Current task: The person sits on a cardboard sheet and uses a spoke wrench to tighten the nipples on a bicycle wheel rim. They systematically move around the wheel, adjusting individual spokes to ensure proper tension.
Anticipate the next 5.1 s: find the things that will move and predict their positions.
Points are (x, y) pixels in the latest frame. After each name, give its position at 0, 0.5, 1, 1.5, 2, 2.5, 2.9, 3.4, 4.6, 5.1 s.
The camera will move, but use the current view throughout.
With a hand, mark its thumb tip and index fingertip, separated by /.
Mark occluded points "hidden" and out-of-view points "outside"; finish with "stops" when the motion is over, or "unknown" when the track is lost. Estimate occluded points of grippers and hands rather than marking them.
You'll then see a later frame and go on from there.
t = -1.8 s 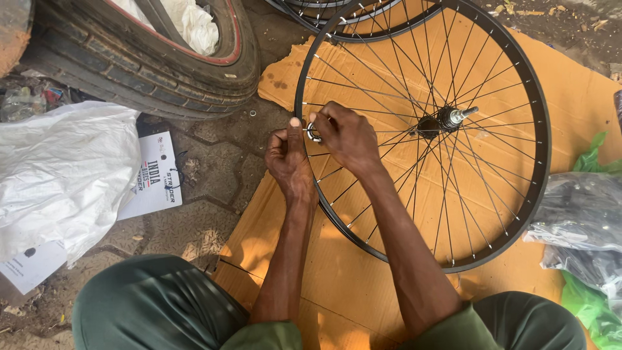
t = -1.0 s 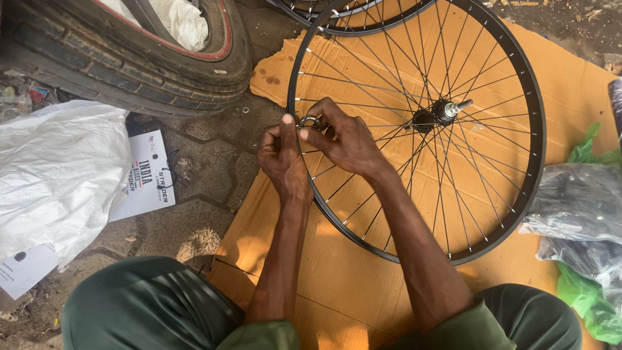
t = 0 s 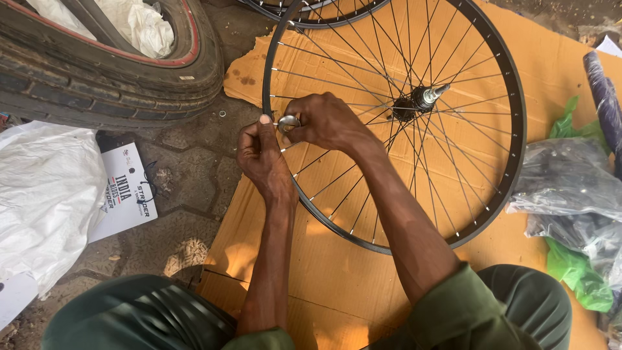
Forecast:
round silver spoke wrench: (289, 123) (287, 126) (287, 127) (287, 127) (283, 128) (284, 125) (288, 98) (290, 114) (281, 118) (285, 118)
left hand: (263, 118)/(273, 129) (264, 118)/(275, 131) (266, 119)/(277, 132) (264, 120)/(275, 132) (262, 122)/(273, 132) (262, 119)/(273, 132) (265, 119)/(267, 114) (267, 115)/(272, 123) (266, 121)/(270, 121) (261, 119)/(269, 118)
right hand: (285, 143)/(289, 130) (286, 136)/(294, 124) (289, 135)/(295, 126) (282, 136)/(290, 126) (283, 134)/(290, 122) (282, 133)/(290, 127) (289, 113)/(291, 99) (292, 124)/(291, 102) (277, 124)/(288, 123) (279, 106)/(291, 117)

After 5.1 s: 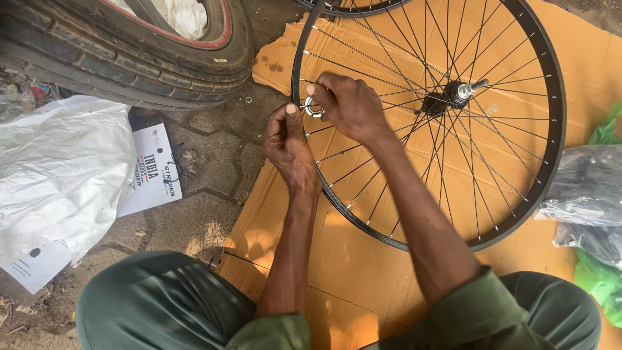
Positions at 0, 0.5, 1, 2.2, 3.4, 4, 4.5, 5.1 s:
left hand: (291, 106)/(299, 106) (291, 107)/(299, 104) (293, 107)/(301, 108) (290, 106)/(296, 121) (288, 110)/(293, 126) stops
right hand: (310, 95)/(322, 106) (313, 107)/(322, 96) (311, 117)/(321, 111) (314, 132)/(320, 121) (313, 130)/(318, 117) (307, 133)/(320, 125) (314, 125)/(308, 108) (310, 132)/(314, 118)

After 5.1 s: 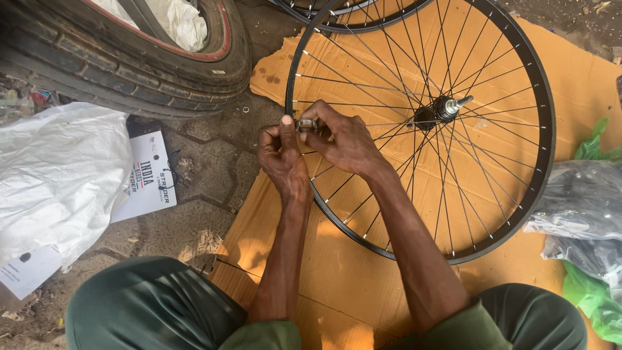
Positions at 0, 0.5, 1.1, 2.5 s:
round silver spoke wrench: (307, 124) (316, 109) (307, 130) (322, 133)
left hand: (285, 119)/(291, 137) (283, 124)/(292, 123) (284, 120)/(291, 132) (286, 122)/(293, 129)
right hand: (308, 144)/(312, 130) (313, 129)/(318, 110) (303, 145)/(307, 134) (316, 148)/(317, 122)

